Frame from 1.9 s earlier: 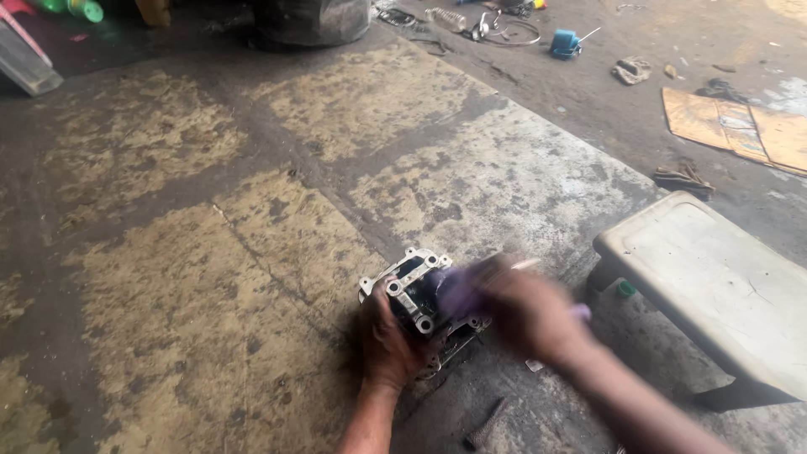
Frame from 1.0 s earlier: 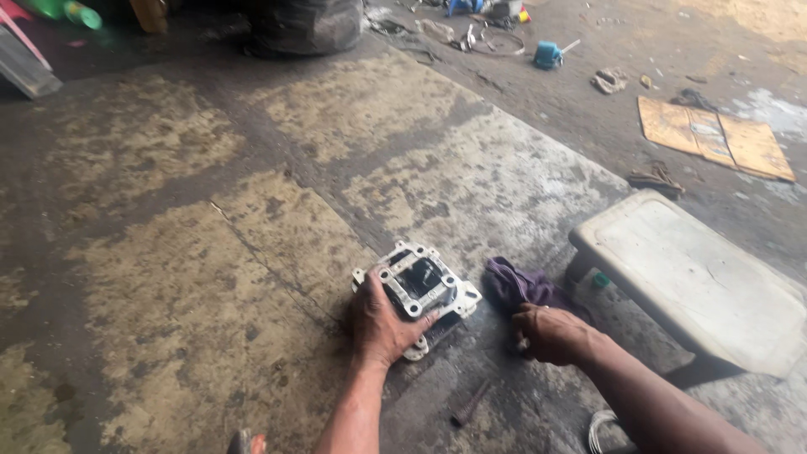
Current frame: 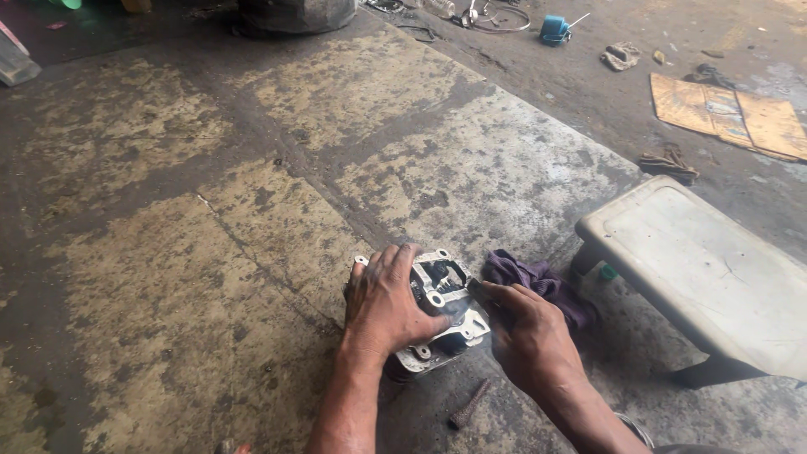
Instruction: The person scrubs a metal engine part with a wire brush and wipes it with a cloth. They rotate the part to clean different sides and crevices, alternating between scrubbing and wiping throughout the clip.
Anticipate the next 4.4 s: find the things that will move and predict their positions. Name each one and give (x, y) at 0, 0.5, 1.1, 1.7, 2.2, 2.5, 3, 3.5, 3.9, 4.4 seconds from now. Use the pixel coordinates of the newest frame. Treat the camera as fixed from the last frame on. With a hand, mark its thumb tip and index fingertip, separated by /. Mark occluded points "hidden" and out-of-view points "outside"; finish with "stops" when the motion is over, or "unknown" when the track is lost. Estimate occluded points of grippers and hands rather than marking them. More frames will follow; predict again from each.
flat metal scraping tool: (483, 293) (475, 283) (476, 283) (481, 294) (481, 291) (491, 295) (520, 298) (491, 293) (490, 288) (486, 297)
right hand: (492, 315)/(479, 285) (479, 299)/(475, 283) (479, 300)/(477, 281) (479, 300)/(479, 285) (481, 302)/(481, 291) (478, 299)/(483, 293) (514, 304)/(505, 298) (490, 303)/(487, 289) (484, 300)/(487, 300) (477, 302)/(480, 303)

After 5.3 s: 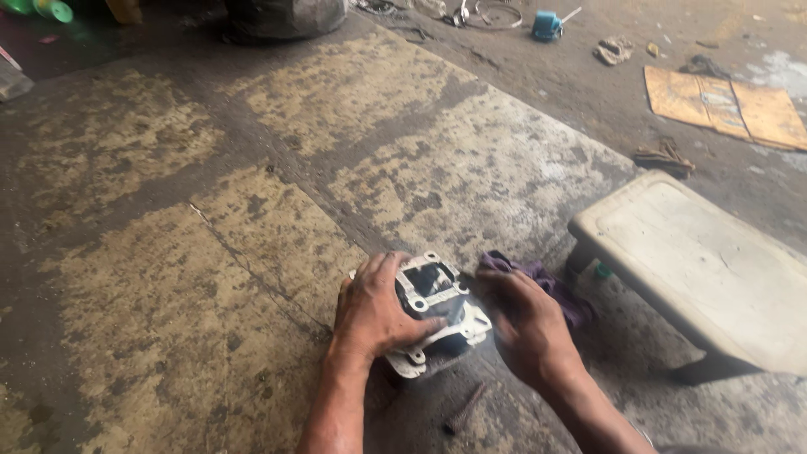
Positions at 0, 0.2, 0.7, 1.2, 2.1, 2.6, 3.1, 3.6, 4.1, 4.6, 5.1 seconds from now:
metal engine cylinder head: (427, 311) (427, 329) (425, 331) (426, 337) (433, 343) (411, 294) (412, 292) (407, 292) stops
flat metal scraping tool: (477, 282) (482, 285) (473, 290) (470, 296) (467, 298) (488, 292) (459, 274) (449, 279) stops
left hand: (444, 324)/(402, 256) (438, 315)/(397, 264) (439, 314)/(396, 263) (441, 326)/(411, 268) (451, 337)/(417, 271) (435, 296)/(388, 246) (442, 303)/(386, 263) stops
right hand: (491, 302)/(481, 274) (496, 301)/(487, 272) (483, 307)/(475, 283) (484, 315)/(468, 291) (480, 317)/(476, 299) (497, 298)/(493, 289) (465, 280)/(471, 285) (452, 279)/(461, 293) (455, 286)/(460, 292) (466, 283)/(465, 299) (458, 280)/(461, 299)

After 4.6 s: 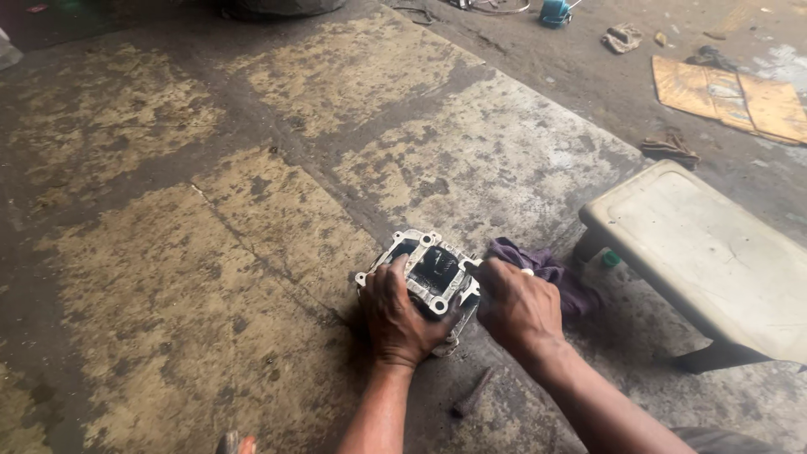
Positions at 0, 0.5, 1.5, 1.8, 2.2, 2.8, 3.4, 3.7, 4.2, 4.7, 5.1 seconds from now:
metal engine cylinder head: (427, 284) (429, 284) (434, 281) (434, 283) (437, 287) (437, 287) (436, 296) (439, 302) (447, 315) (442, 332) (442, 330)
purple cloth: (549, 274) (549, 274) (549, 274) (549, 274) (545, 274) (554, 242) (560, 315) (549, 308) stops
flat metal scraping tool: (475, 270) (469, 270) (466, 277) (496, 268) (523, 421) (523, 421) (523, 421) (506, 416) (545, 278) (504, 236) (513, 232)
left hand: (464, 296)/(406, 254) (464, 297)/(407, 255) (466, 294)/(410, 252) (464, 296)/(410, 253) (458, 304)/(412, 253) (453, 304)/(410, 258) (448, 318)/(407, 257) (448, 326)/(404, 256) (450, 301)/(412, 259) (445, 305)/(427, 276) (443, 302)/(426, 273)
right hand: (491, 274)/(489, 290) (482, 270)/(485, 290) (488, 270)/(487, 289) (503, 281)/(505, 299) (520, 296)/(523, 288) (553, 263)/(533, 231) (543, 370)/(540, 345) (518, 436)/(526, 416) (570, 287)/(556, 259) (530, 238)/(523, 217) (512, 232)/(508, 228)

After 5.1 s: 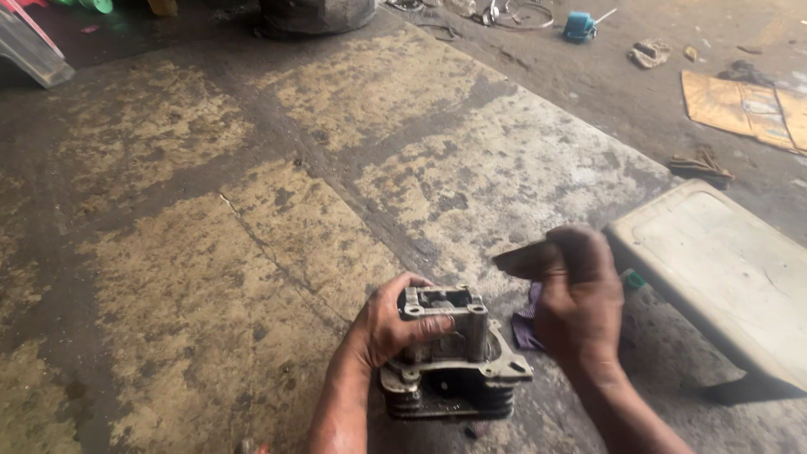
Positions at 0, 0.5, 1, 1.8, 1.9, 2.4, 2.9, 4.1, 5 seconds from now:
flat metal scraping tool: (522, 260) (507, 262) (508, 271) (490, 284) (513, 254) (498, 265) (494, 278) (509, 270) (492, 272)
right hand: (521, 259)/(517, 254) (526, 267)/(513, 266) (535, 267)/(530, 263) (519, 264)/(505, 257) (521, 261)/(507, 250) (522, 264)/(511, 245) (519, 271)/(508, 257) (560, 272)/(555, 262) (526, 286)/(506, 269)

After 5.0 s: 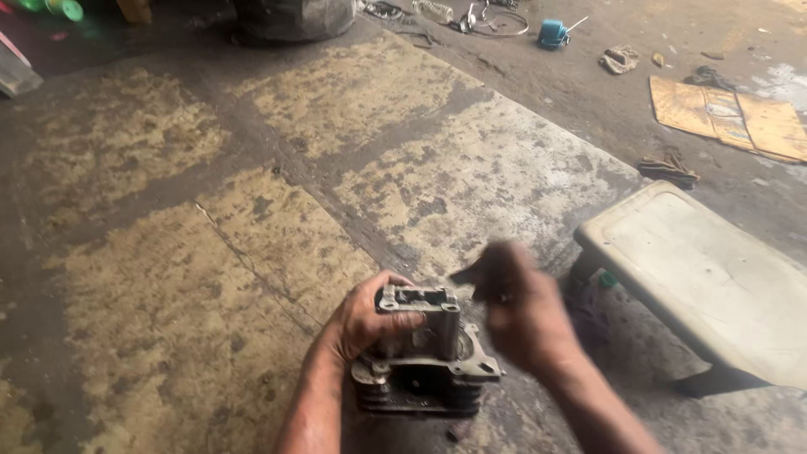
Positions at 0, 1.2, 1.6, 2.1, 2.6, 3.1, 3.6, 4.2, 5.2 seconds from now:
flat metal scraping tool: (469, 274) (460, 288) (478, 266) (452, 303) (469, 288) (467, 295) (461, 295) (486, 269) (478, 275)
right hand: (502, 286)/(482, 270) (493, 292)/(477, 274) (503, 281)/(489, 266) (473, 304)/(478, 299) (475, 288)/(463, 277) (473, 294)/(466, 289) (470, 289)/(454, 297) (489, 283)/(485, 273) (490, 284)/(486, 275)

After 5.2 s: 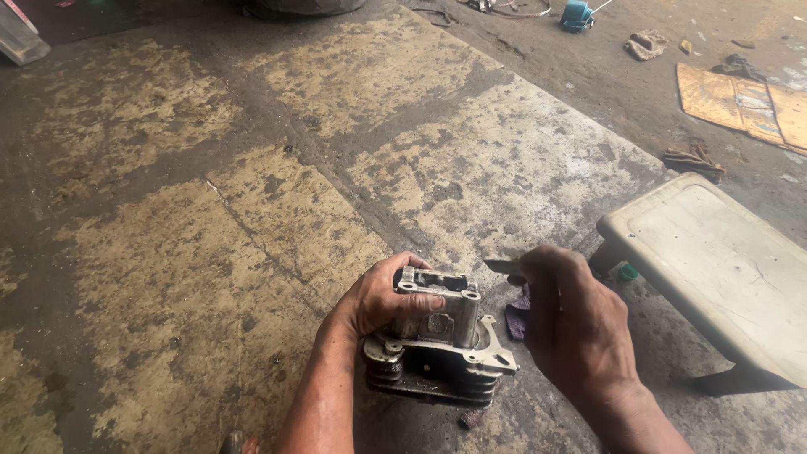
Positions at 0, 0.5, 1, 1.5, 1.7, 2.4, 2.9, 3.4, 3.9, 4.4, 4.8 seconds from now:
flat metal scraping tool: (506, 266) (497, 267) (495, 267) (497, 275) (487, 284) (485, 284) (486, 282) (487, 274) (477, 267) (488, 254) (506, 242)
right hand: (519, 276)/(514, 267) (506, 270)/(501, 276) (520, 277)/(506, 275) (522, 281)/(503, 270) (518, 291)/(507, 282) (508, 283)/(496, 282) (514, 283)/(509, 270) (519, 269)/(512, 264) (487, 270)/(485, 241) (495, 263)/(491, 229) (522, 257)/(514, 205)

